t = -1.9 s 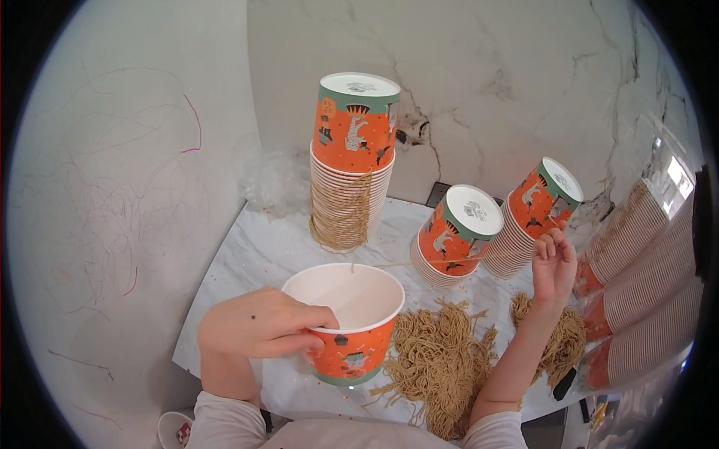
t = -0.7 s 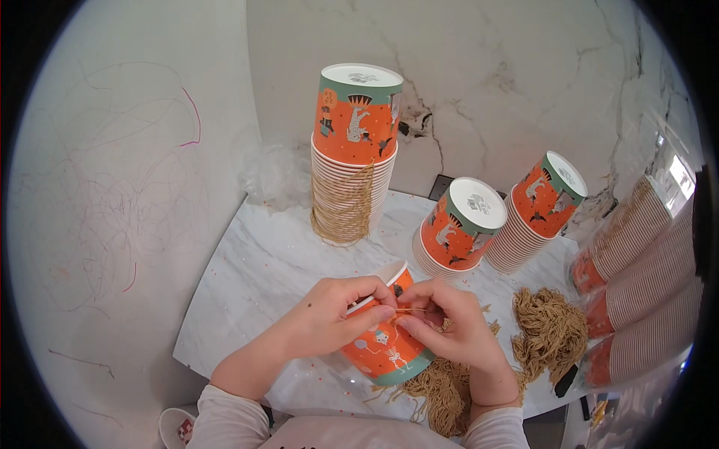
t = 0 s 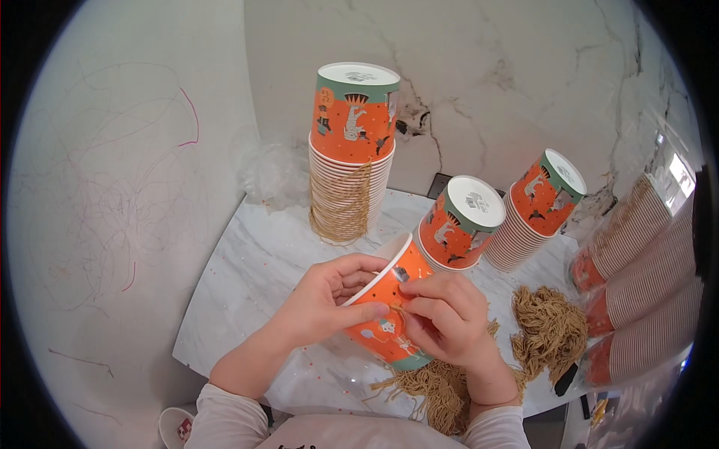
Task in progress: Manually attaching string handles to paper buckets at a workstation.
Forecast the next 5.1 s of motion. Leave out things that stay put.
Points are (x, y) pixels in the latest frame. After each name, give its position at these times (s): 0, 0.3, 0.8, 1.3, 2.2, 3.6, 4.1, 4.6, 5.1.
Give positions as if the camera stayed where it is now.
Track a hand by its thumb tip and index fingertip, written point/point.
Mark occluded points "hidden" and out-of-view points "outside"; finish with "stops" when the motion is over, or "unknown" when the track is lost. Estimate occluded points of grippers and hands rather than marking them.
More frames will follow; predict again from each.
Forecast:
orange Halloween paper bucket: (389, 308) (388, 302) (389, 298) (394, 299) (389, 304) (377, 318) (381, 293) (375, 346) (392, 362)
tan twine string: (399, 310) (397, 312) (402, 312) (408, 313) (406, 306) hidden (406, 289) (400, 301) (369, 354)
left hand: (386, 312)/(391, 269) (388, 316)/(394, 276) (387, 316)/(393, 282) (389, 323)/(391, 306) (384, 292)/(397, 272) (388, 301)/(398, 296) (380, 292)/(380, 287) (389, 299)/(391, 291) (387, 304)/(387, 298)
right hand: (406, 316)/(412, 304) (404, 318)/(406, 307) (403, 320)/(405, 312) (412, 317)/(419, 313) (410, 313)/(416, 305) (415, 316)/(409, 298) (426, 295)/(426, 286) (410, 313)/(408, 298) (401, 310)/(403, 298)

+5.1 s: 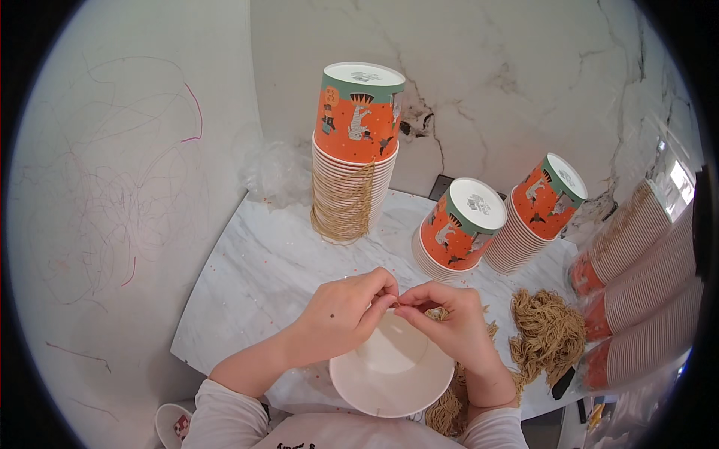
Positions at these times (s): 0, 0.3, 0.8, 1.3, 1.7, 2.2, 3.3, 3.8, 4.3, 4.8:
tan twine string: (368, 354) (363, 353) (353, 366) (347, 368) (348, 365) (352, 359) (350, 365) (350, 364) (352, 364) (353, 358)
left hand: (387, 304)/(388, 297) (383, 308)/(383, 292) (358, 290)/(365, 258) (364, 303)/(365, 294) (376, 300)/(373, 293) (380, 294)/(378, 288) (383, 297)/(387, 298) (382, 295)/(384, 295) (382, 298)/(381, 291) (387, 287)/(384, 279)
right hand: (402, 310)/(404, 298) (402, 309)/(400, 301) (389, 318)/(385, 311) (396, 300)/(395, 293) (398, 296)/(394, 288) (397, 297)/(394, 288) (397, 308)/(397, 298) (392, 309)/(393, 299) (393, 306)/(397, 295) (397, 297)/(399, 288)

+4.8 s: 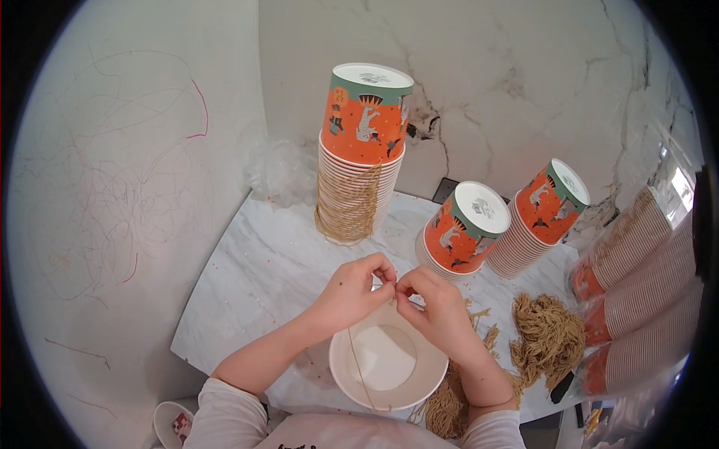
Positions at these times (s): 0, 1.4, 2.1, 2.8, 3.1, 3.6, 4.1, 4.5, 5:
orange Halloween paper bucket: (389, 354) (401, 353) (402, 353) (400, 356) (398, 360) (391, 369) (383, 375) stops
left hand: (391, 289)/(388, 281) (404, 287)/(400, 279) (395, 292)/(398, 292) (399, 287)/(396, 288) (389, 282)/(385, 286) (389, 285)/(385, 289) (386, 292)/(378, 295) (390, 288)/(382, 289) (393, 286)/(388, 280)
right hand: (401, 299)/(403, 290) (415, 296)/(418, 284) (414, 289)/(414, 288) (406, 304)/(417, 297) (412, 308)/(417, 302) (409, 320)/(413, 313) (405, 323)/(408, 318) (396, 296)/(394, 294) (392, 294)/(387, 294)

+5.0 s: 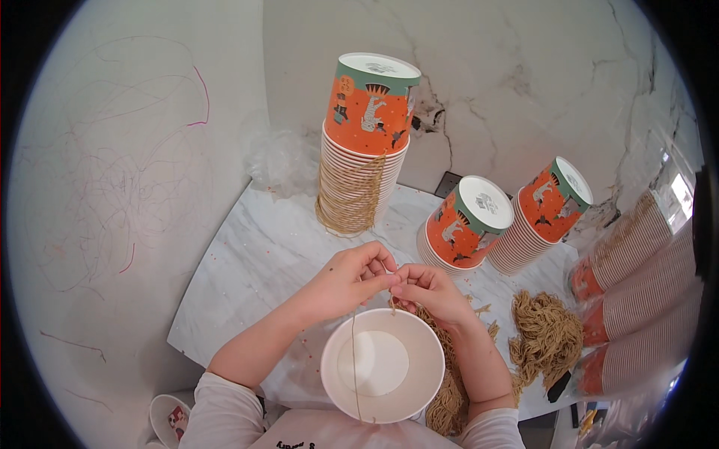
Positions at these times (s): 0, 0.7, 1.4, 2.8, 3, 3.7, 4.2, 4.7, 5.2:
orange Halloween paper bucket: (382, 365) (382, 362) (383, 358) (395, 368) (394, 270) (339, 21) (378, 75) (380, 98) (380, 102)
tan twine string: (354, 354) (358, 350) (350, 351) hidden hidden hidden (376, 130) hidden hidden
left hand: (395, 280)/(390, 273) (395, 273)/(385, 267) (378, 259)/(368, 251) (342, 358)/(369, 339) (303, 207)/(344, 196) (216, 184)/(237, 176) (230, 189)/(237, 181) (241, 193)/(246, 184) (243, 192)/(248, 183)
right hand: (394, 288)/(389, 288) (390, 285)/(387, 285) (393, 297)/(392, 300) (434, 304)/(424, 276) (456, 250)/(431, 226) (332, 54)/outside (368, 82)/(428, 43) (374, 108)/(428, 69) (377, 116)/(431, 76)

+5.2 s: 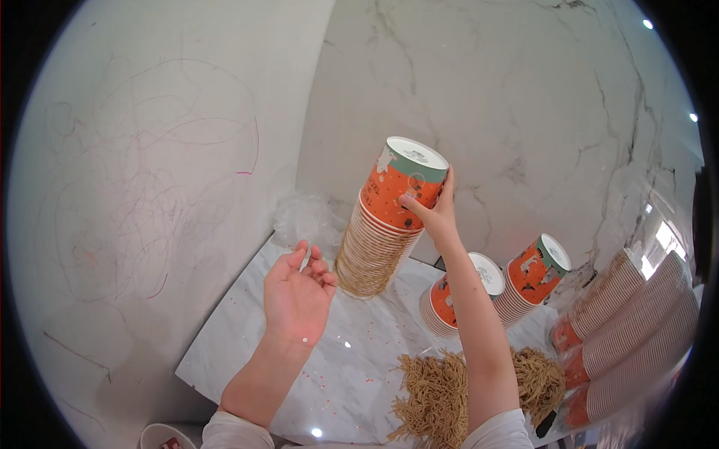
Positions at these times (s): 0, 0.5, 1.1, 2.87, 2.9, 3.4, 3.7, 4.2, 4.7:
orange Halloween paper bucket: (455, 294) (455, 294) (455, 294) (458, 277) (458, 277) (501, 250) (487, 263) (457, 288) (435, 291)
small metal tool: (306, 258) (319, 263) (330, 272) (335, 278) (335, 278) hidden hidden hidden hidden
left hand: (302, 251)/(304, 244) (317, 257)/(318, 249) (329, 264)/(331, 259) (335, 271)/(336, 266) (335, 271)/(337, 266) (354, 275)/(356, 267) (416, 314)/(406, 273) (414, 332)/(420, 307) (398, 294)/(400, 273)
right hand: (403, 198)/(448, 166) (420, 197)/(469, 173) (337, 348)/(336, 337) (470, 279)/(480, 274) (471, 279)/(481, 274) (516, 274)/(527, 275) (510, 292)/(520, 293) (482, 283)/(486, 288) (457, 322)/(470, 310)

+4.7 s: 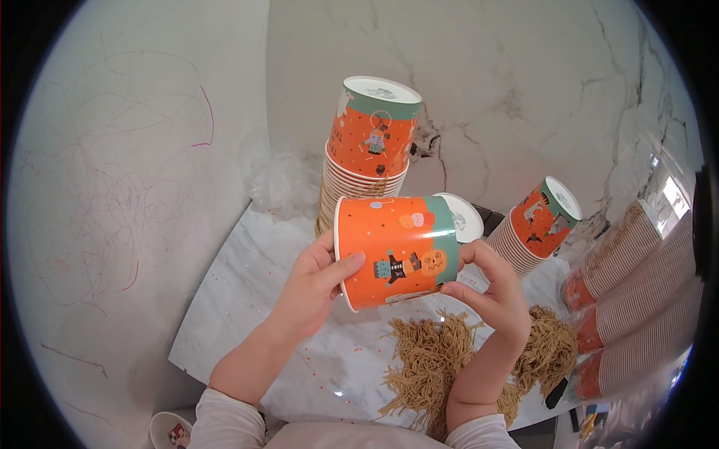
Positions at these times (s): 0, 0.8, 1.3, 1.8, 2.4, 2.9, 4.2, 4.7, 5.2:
orange Halloween paper bucket: (395, 251) (399, 249) (406, 256) (393, 255) (381, 250) (389, 252) (412, 237) (391, 233) (415, 244)
left hand: (365, 255)/(370, 228) (361, 257)/(366, 226) (353, 250)/(372, 231) (363, 252)/(368, 226) (368, 258)/(375, 238) (365, 256)/(377, 256) (377, 281)/(382, 236) (349, 250)/(360, 224) (385, 286)/(393, 258)
right hand: (444, 285)/(460, 270) (443, 281)/(461, 259) (446, 269)/(465, 228) (417, 287)/(425, 253) (389, 294)/(386, 261) (389, 295)/(389, 259) (458, 246)/(469, 221) (453, 273)/(468, 243) (455, 261)/(480, 222)

